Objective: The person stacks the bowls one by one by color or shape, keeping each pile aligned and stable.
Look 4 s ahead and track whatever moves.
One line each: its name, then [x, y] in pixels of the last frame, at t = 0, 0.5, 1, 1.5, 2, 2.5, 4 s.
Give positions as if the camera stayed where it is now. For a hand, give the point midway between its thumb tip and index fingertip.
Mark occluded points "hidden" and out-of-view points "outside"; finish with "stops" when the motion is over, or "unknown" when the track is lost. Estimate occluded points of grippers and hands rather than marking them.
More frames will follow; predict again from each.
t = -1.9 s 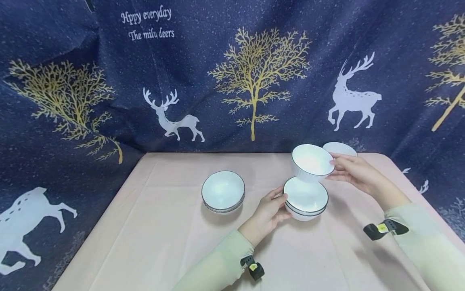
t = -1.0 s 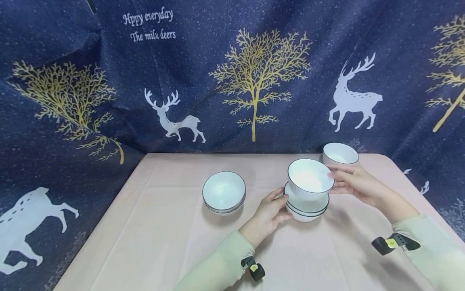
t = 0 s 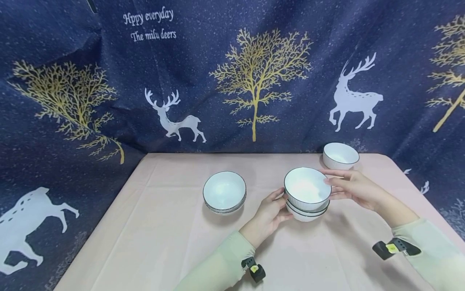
right hand: [323, 177] [322, 179] [322, 181] [324, 183] [326, 181] [332, 176] [352, 156]

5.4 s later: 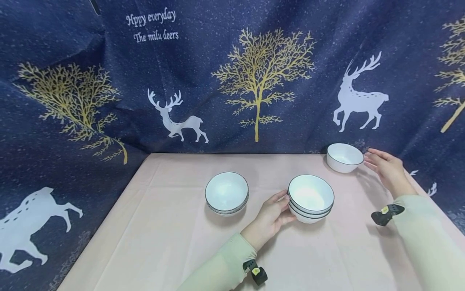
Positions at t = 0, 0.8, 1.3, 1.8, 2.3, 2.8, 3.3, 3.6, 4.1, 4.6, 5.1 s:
white bowl with dark rim: [344, 158] [344, 158] [343, 157] [343, 157] [343, 157] [343, 156] [342, 154] [342, 154] [339, 153] [335, 153] [329, 155]
right hand: [369, 152] [360, 158] [358, 160] [357, 159] [357, 159] [358, 159] [356, 156] [356, 156] [357, 155] [354, 155] [347, 152]

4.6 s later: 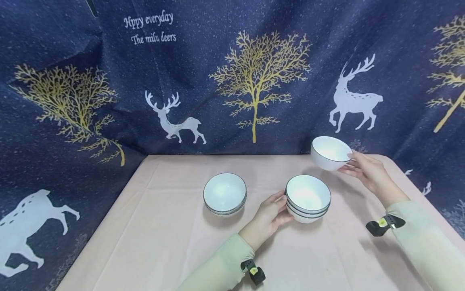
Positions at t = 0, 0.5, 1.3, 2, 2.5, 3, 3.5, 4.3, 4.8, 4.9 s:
white bowl with dark rim: [331, 153] [325, 155] [320, 165] [314, 176] [310, 181] [308, 185] [310, 187] stops
right hand: [350, 155] [342, 152] [338, 159] [329, 166] [324, 169] [322, 172] [324, 174] [323, 175] stops

